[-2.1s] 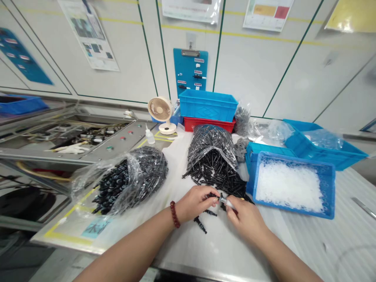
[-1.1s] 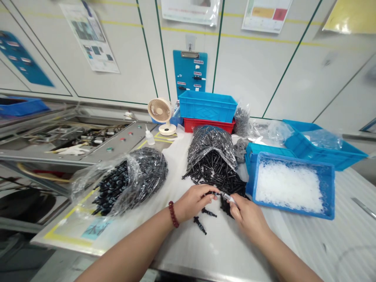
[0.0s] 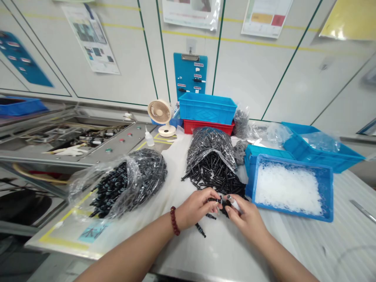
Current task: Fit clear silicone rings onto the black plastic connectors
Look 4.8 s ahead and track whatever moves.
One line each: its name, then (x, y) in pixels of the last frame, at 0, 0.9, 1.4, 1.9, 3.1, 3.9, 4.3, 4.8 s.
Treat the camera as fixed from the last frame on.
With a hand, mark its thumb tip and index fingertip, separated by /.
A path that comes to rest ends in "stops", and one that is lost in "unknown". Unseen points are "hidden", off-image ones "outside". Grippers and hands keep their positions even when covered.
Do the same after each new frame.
white pen-like ring applicator tool: (234, 204) (236, 210) (239, 208) (243, 208) (246, 202) (248, 199) (252, 196) (241, 191)
black plastic connector: (220, 201) (222, 204) (225, 205) (226, 206) (220, 203) (213, 193) (200, 212) hidden
left hand: (217, 203)/(218, 202) (222, 202)/(216, 203) (222, 204)/(219, 204) (221, 204)/(217, 204) (219, 206)/(217, 206) (208, 198)/(214, 192) (199, 214)/(205, 213) (226, 209)/(224, 203)
right hand: (228, 206)/(225, 201) (226, 207)/(221, 205) (227, 206)/(227, 207) (228, 208)/(227, 206) (235, 199)/(233, 200) (239, 197)/(235, 194) (245, 194)/(238, 190) (240, 197)/(231, 186)

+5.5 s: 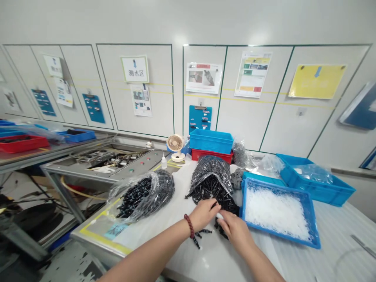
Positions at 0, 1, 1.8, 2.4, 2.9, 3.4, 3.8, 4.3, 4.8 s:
white pen-like ring applicator tool: (220, 217) (228, 240) (228, 229) (226, 228) (222, 228) (230, 239) (228, 236) (224, 217) (224, 213)
black plastic connector: (215, 205) (204, 228) (195, 233) (191, 240) (205, 240) (218, 240) (208, 232) (206, 202) (211, 206)
left hand: (219, 204)/(214, 210) (209, 228)/(212, 235) (203, 232)/(207, 239) (198, 243)/(203, 249) (218, 250)/(220, 255) (221, 246)/(224, 248) (215, 236)/(209, 245) (208, 207)/(212, 210) (206, 206)/(211, 204)
right hand: (220, 218)/(215, 212) (237, 217)/(233, 227) (222, 229)/(219, 234) (219, 231)/(217, 233) (217, 232)/(216, 235) (233, 225)/(227, 232) (228, 244)/(229, 251) (222, 218)/(218, 215) (221, 212)/(223, 221)

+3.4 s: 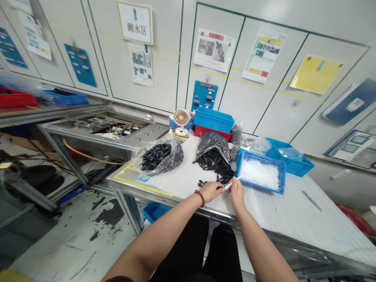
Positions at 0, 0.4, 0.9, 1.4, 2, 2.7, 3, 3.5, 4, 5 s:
white pen-like ring applicator tool: (230, 185) (231, 181) (227, 173) (226, 172) (224, 178) (222, 183) stops
black plastic connector: (221, 186) (216, 180) (214, 163) (217, 166) (217, 174) (217, 181) (217, 178) stops
left hand: (224, 189)/(225, 191) (221, 182)/(217, 187) (216, 166)/(218, 169) (214, 166)/(217, 166) (217, 174)/(217, 176) (217, 182)/(218, 181) (218, 179)/(220, 178) (218, 176)/(221, 178) stops
right hand: (234, 176)/(228, 183) (232, 184)/(230, 190) (226, 173)/(222, 172) (224, 171)/(224, 177) (224, 179)/(224, 182) (221, 183)/(222, 185) stops

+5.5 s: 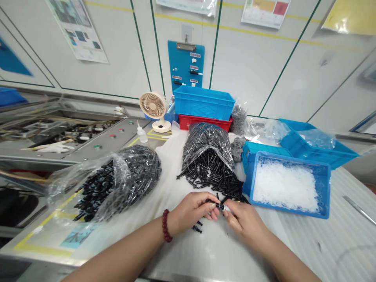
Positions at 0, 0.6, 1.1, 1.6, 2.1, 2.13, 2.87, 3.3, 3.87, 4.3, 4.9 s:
white pen-like ring applicator tool: (227, 209) (230, 205) (227, 207) (224, 212) (225, 213) (225, 213) (232, 206) (230, 199) (230, 203) (225, 209) (224, 214)
black plastic connector: (215, 204) (212, 200) (211, 203) (214, 209) (214, 210) (214, 210) (209, 205) (207, 209) (204, 216) stops
black plastic connector: hidden hidden hidden hidden hidden hidden hidden hidden (206, 194) (213, 204) (213, 212)
left hand: (218, 205)/(220, 206) (212, 202)/(213, 203) (212, 204)/(214, 206) (215, 211)/(216, 213) (216, 212)/(218, 215) (216, 212)/(217, 215) (211, 208)/(212, 209) (213, 205)/(216, 207) (209, 195)/(210, 196) (213, 205)/(216, 207) (214, 214)/(217, 214)
right hand: (226, 211)/(229, 219) (226, 208)/(222, 207) (225, 209)/(224, 217) (225, 215)/(225, 220) (226, 215)/(225, 221) (225, 215)/(226, 221) (229, 207)/(230, 215) (229, 200)/(226, 203) (229, 203)/(235, 214) (226, 211)/(227, 216) (223, 215)/(224, 220)

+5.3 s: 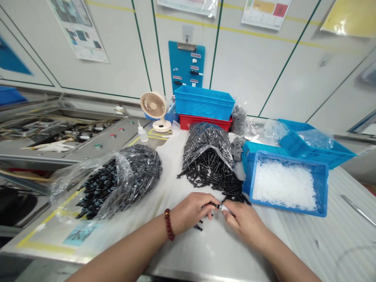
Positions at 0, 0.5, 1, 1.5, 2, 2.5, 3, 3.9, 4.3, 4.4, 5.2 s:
white pen-like ring applicator tool: (224, 208) (226, 210) (231, 204) (226, 203) (227, 204) (226, 205) (223, 210) stops
black plastic connector: (214, 205) (215, 206) (198, 183) hidden hidden hidden hidden hidden hidden hidden hidden
black plastic connector: hidden hidden hidden (202, 188) (206, 193) (211, 198) (211, 207) (211, 201) stops
left hand: (214, 206)/(219, 208) (214, 207)/(219, 209) (206, 187)/(209, 182) (200, 190)/(204, 189) (209, 194)/(211, 196) (214, 200)/(217, 200) (221, 210)/(224, 206) (215, 204)/(218, 205) stops
right hand: (225, 211)/(225, 217) (223, 211)/(228, 219) (226, 204)/(231, 214) (226, 204)/(226, 210) (227, 206)/(230, 215) (227, 208)/(227, 214) (223, 212)/(221, 216) (225, 210)/(219, 213) (225, 209)/(222, 216) stops

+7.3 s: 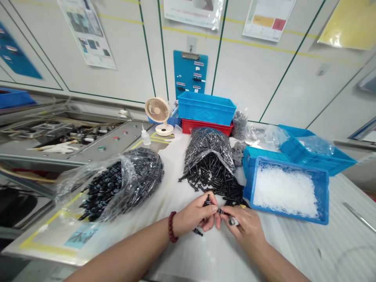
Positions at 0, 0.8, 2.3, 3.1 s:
white pen-like ring applicator tool: (233, 222) (235, 200) (229, 208) (225, 213)
black plastic connector: (219, 211) (198, 186) hidden hidden
left hand: (220, 204)/(213, 207) (204, 192)/(205, 188) (213, 201)/(217, 202) (215, 213)/(216, 212)
right hand: (225, 214)/(221, 212) (232, 203)/(229, 198) (228, 208)/(232, 220) (224, 215)/(227, 224)

